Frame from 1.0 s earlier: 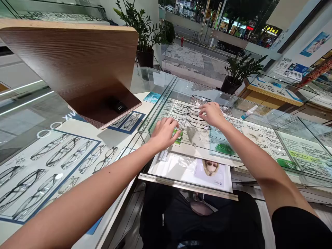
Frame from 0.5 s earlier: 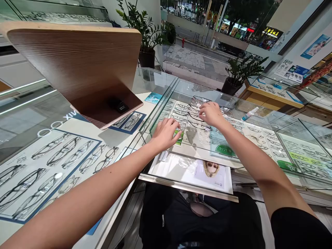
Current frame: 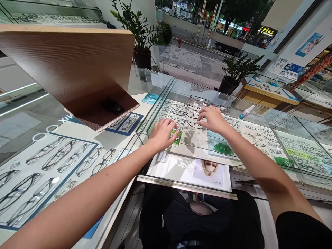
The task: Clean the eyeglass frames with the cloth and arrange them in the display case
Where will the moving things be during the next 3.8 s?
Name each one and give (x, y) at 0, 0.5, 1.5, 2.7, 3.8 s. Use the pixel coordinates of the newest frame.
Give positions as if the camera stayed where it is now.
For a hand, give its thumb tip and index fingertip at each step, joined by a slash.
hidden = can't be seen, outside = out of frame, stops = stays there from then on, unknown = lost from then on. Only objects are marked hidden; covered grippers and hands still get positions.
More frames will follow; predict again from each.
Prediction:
thin metal eyeglasses: hidden hidden (175, 138) (175, 119) (179, 115)
left hand: (177, 132)/(176, 129) (177, 131)/(176, 129) (163, 122)/(168, 120) (147, 110)/(148, 112) (174, 125)/(172, 128)
right hand: (196, 121)/(198, 122) (197, 120)/(196, 122) (172, 142)/(171, 141) (168, 122)/(170, 124) (187, 158)/(186, 159)

